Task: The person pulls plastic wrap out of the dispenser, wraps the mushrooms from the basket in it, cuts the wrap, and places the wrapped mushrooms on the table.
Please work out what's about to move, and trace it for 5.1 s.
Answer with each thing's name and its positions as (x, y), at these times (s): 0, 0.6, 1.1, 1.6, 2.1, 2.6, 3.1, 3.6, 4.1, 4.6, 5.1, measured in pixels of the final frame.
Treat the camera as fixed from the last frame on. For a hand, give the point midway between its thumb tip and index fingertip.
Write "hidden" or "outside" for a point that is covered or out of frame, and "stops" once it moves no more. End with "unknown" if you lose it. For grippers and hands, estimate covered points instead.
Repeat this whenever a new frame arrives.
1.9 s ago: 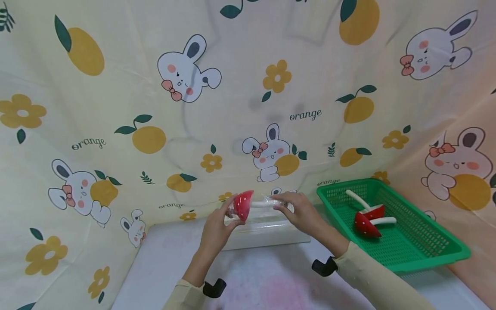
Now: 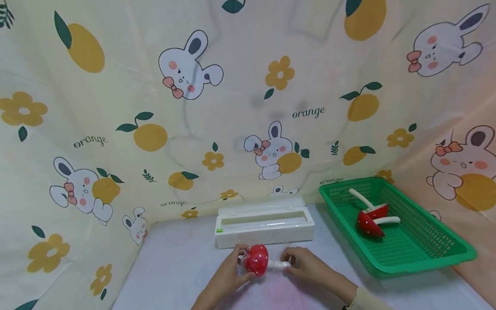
left hand: (258, 264) (248, 253) (225, 231) (232, 226) stops
right hand: (287, 266) (288, 264) (288, 247) (286, 238) (278, 230) (260, 222) (246, 221) (235, 226) (229, 228) stops

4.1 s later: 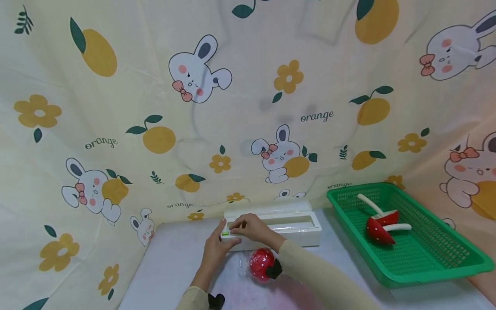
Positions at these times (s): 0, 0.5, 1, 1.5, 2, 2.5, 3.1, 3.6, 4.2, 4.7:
small green slide cutter: (226, 233) (225, 233) (225, 234) (225, 234) (227, 233) (235, 233) (255, 231) (273, 230) (295, 228) (297, 228)
right hand: (235, 231) (233, 233) (232, 234) (233, 234) (235, 234) (242, 233) (262, 232) (281, 231) (303, 229) (303, 229)

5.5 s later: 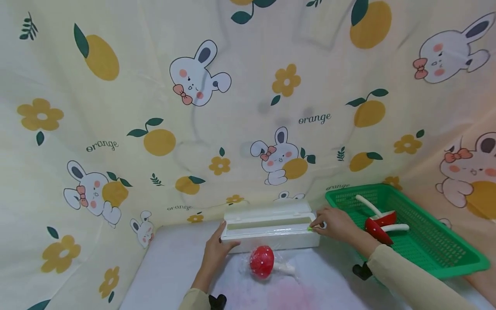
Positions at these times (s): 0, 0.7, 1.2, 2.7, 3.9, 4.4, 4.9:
left hand: (236, 231) (237, 230) (238, 232) (251, 253) (257, 257) (256, 253) (251, 245)
right hand: (316, 229) (323, 230) (313, 229) (310, 259) (284, 265) (284, 263) (281, 256)

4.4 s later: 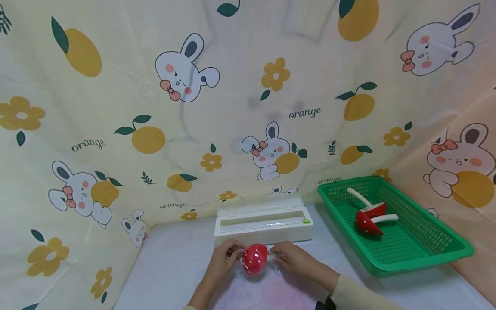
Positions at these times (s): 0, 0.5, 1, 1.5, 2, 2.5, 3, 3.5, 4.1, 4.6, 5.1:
red and white toy mushroom: (257, 259) (255, 252) (257, 247) (255, 247) (255, 244) (255, 241) (254, 248) (253, 248) (254, 248) (251, 254) (247, 253)
left hand: (249, 249) (245, 240) (248, 243) (247, 244) (245, 239) (245, 239) (245, 244) (243, 238) (247, 241) (246, 243) (239, 238)
right hand: (277, 257) (274, 251) (278, 248) (276, 249) (275, 248) (274, 245) (272, 249) (271, 251) (273, 252) (272, 256) (272, 258)

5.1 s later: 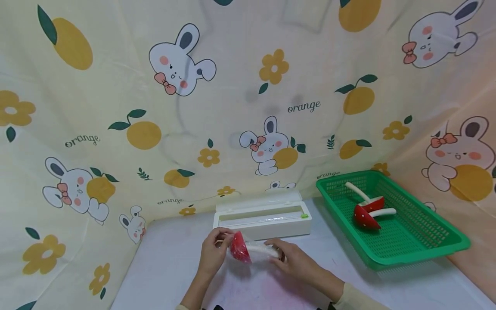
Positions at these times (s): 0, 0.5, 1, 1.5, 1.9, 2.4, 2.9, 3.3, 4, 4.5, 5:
red and white toy mushroom: (246, 248) (248, 244) (246, 247) (242, 233) (235, 233) (223, 233) (204, 234) (193, 235) (185, 235) (186, 238) (187, 239)
left hand: (238, 233) (238, 235) (235, 235) (231, 233) (232, 233) (220, 230) (200, 230) (192, 230) (188, 230) (189, 235) (190, 234)
right hand: (271, 253) (273, 248) (270, 255) (264, 245) (256, 251) (257, 253) (281, 238) (301, 227) (309, 218) stops

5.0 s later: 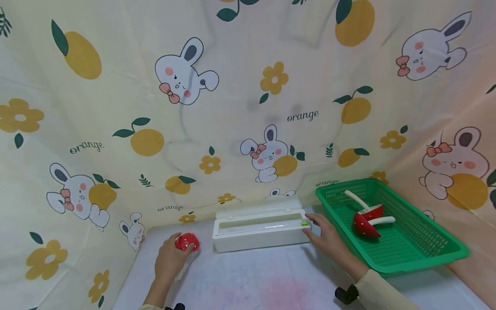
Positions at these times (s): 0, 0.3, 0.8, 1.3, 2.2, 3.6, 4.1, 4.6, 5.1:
left hand: (190, 241) (193, 240) (194, 240) (196, 238) (214, 229) (236, 229) (234, 226) (232, 223) (229, 221)
right hand: (309, 222) (309, 222) (306, 224) (307, 223) (307, 223) (304, 224) (304, 224) (305, 217) (300, 213)

